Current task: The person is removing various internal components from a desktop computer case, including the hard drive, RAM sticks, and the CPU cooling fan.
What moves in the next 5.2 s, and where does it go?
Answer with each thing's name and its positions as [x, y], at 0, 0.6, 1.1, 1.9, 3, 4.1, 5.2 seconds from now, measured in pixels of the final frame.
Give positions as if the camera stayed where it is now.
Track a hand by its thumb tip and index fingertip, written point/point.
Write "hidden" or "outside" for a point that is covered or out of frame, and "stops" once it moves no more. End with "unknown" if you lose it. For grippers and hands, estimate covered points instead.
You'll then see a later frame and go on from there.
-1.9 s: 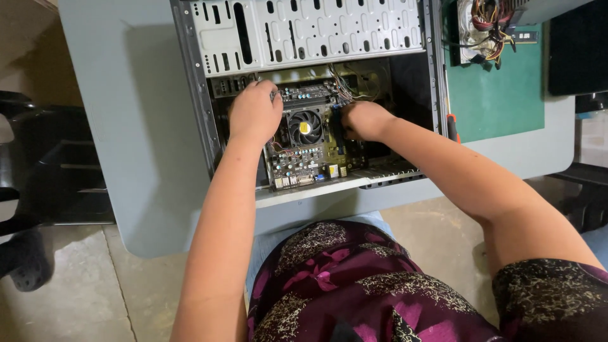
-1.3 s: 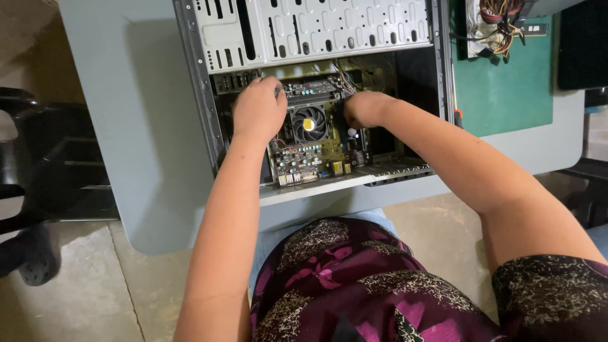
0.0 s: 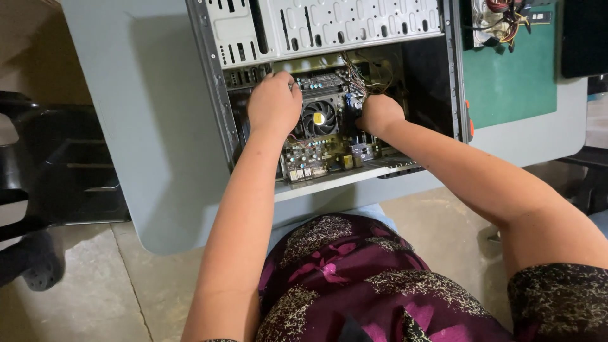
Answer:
silver coin cell battery: hidden hidden hidden [560, 25] hidden [513, 30] [513, 30]
left hand: [296, 87]/[293, 86] [296, 88]/[293, 88] [300, 89]/[296, 90] [316, 124]/[309, 111] [302, 122]/[300, 117] [285, 120]/[281, 120] [277, 123]/[274, 116]
right hand: [358, 124]/[372, 126] [357, 124]/[370, 121] [360, 124]/[365, 118] [561, 28]/[562, 26] [521, 34]/[522, 41] [345, 116]/[345, 112] [349, 110]/[348, 103]

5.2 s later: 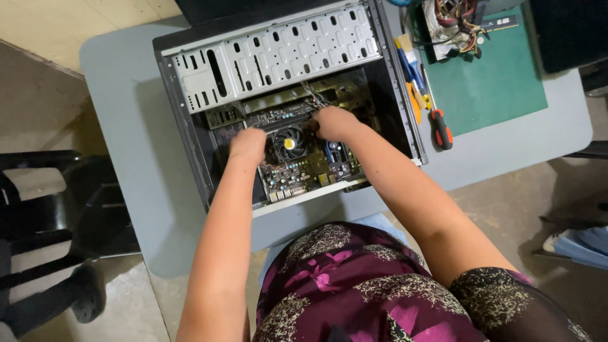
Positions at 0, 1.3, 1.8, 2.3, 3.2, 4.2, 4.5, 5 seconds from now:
black CPU cooling fan with yellow sticker: [289, 143] [289, 145] [288, 146] [295, 127] [403, 136] [510, 79] [497, 76] [522, 40]
left hand: [260, 154]/[258, 148] [268, 157]/[264, 160] [272, 159]/[260, 163] [273, 142]/[267, 139] [378, 138]/[379, 130] [501, 82]/[483, 81] [491, 77]/[471, 78] [525, 44]/[499, 43]
right hand: [319, 135]/[320, 129] [308, 143]/[306, 134] [312, 144]/[306, 136] [325, 128]/[321, 123] [411, 147]/[414, 135] [524, 81]/[518, 67] [510, 76]/[504, 65] [519, 40]/[521, 30]

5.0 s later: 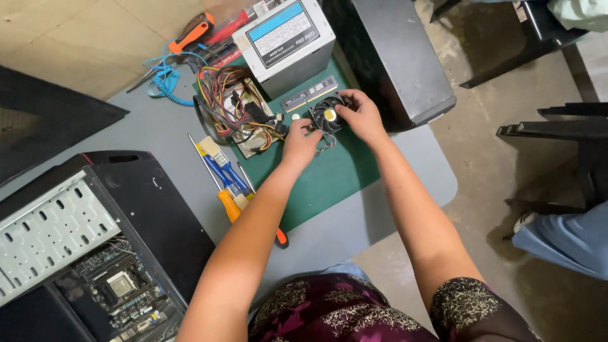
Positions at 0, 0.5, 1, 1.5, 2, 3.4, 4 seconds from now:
black CPU cooling fan with yellow sticker: [330, 115] [334, 112] [335, 116] [334, 116] [323, 103] [320, 94] [320, 94]
RAM stick: [309, 94] [309, 94] [321, 89] [323, 90] [317, 86] [286, 145] [234, 176]
left hand: [321, 130]/[307, 122] [320, 127]/[311, 118] [305, 105]/[300, 93] [303, 99]/[302, 96] [303, 99]/[298, 103] [258, 120]/[241, 107] [238, 180]/[243, 184]
right hand: [334, 108]/[338, 93] [345, 103]/[347, 91] [346, 107]/[347, 93] [345, 107]/[347, 94] [337, 92]/[338, 82] [314, 138]/[312, 140] [256, 161]/[253, 153]

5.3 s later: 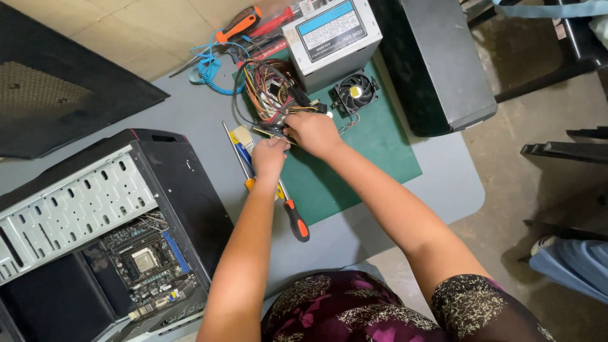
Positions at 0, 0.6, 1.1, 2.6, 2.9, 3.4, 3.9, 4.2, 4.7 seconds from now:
screwdriver with black and red handle: [292, 210] [292, 210] [292, 210] [270, 226] [267, 256] [226, 284] [224, 243] [224, 240] [227, 245]
bundle of thin multicolored case wires: [154, 222] [154, 222] [154, 222] [154, 222] [154, 222] [156, 226] [161, 219] [160, 228] [167, 216]
left hand: [286, 140]/[283, 142] [284, 152]/[286, 158] [318, 209]/[319, 211] outside outside [142, 242]/[154, 230] [148, 224]/[164, 209] [145, 229]/[161, 221] [168, 220]/[180, 207]
right hand: [288, 131]/[292, 127] [289, 128]/[290, 124] [300, 135]/[299, 129] [295, 221]/[308, 213] [308, 240]/[317, 236] [297, 271]/[305, 266] [289, 235]/[297, 225] [291, 237]/[300, 226] [294, 242]/[301, 233]

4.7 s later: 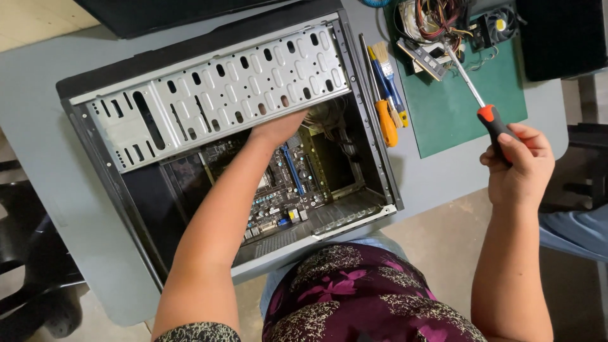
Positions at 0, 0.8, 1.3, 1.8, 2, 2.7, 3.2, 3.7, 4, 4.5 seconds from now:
screwdriver with black and red handle: [489, 119] [464, 163] [339, 169] [304, 145] [299, 138] [294, 128] [293, 133] [286, 146] [283, 146] [274, 144]
bundle of thin multicolored case wires: [318, 121] [326, 121] [320, 137] [274, 133] [274, 133] [274, 133] [274, 133] hidden hidden hidden
left hand: [301, 132]/[307, 121] [317, 132]/[324, 111] [308, 139]/[317, 108] [277, 153]/[295, 140] [290, 154]/[292, 152] [286, 148]/[290, 148] [285, 151]/[288, 149] [292, 152]/[294, 141] [280, 151]/[280, 149] [282, 145]/[284, 133]
right hand: [504, 138]/[512, 130] [516, 173]/[509, 162] [342, 184]/[350, 166] [297, 149]/[303, 136] [283, 140]/[291, 129] [284, 135]/[285, 122] [280, 138]/[278, 124] [278, 156]/[277, 143] [285, 154]/[275, 153] [273, 156]/[273, 134]

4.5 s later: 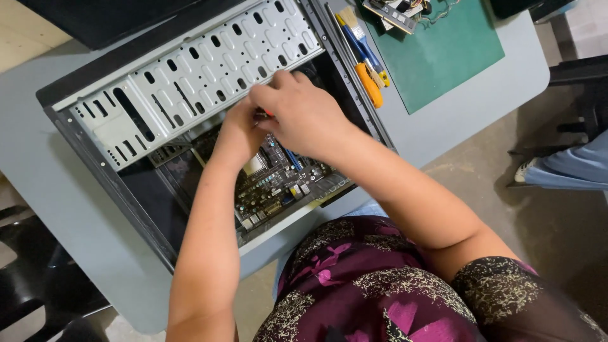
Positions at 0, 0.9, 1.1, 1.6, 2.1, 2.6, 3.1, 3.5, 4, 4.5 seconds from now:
screwdriver with black and red handle: [263, 115] [261, 110] [261, 109] [268, 110] [268, 109] [273, 109] [276, 107] [276, 107] [277, 106] [271, 107]
left hand: [271, 118]/[271, 106] [270, 114]/[277, 115] [272, 121]/[278, 109] [274, 124]/[280, 105] [270, 124]/[272, 116] [271, 123]/[280, 113] [274, 122]/[281, 114] [276, 123]/[283, 115] [278, 123]/[287, 108] [270, 124]/[273, 119]
right hand: [264, 124]/[259, 102] [261, 110]/[268, 98] [284, 114]/[262, 104] [256, 122]/[267, 96] [258, 117]/[270, 97] [276, 116]/[263, 104] [278, 113]/[266, 101] [278, 114]/[267, 101] [279, 112]/[269, 100] [265, 118]/[273, 99]

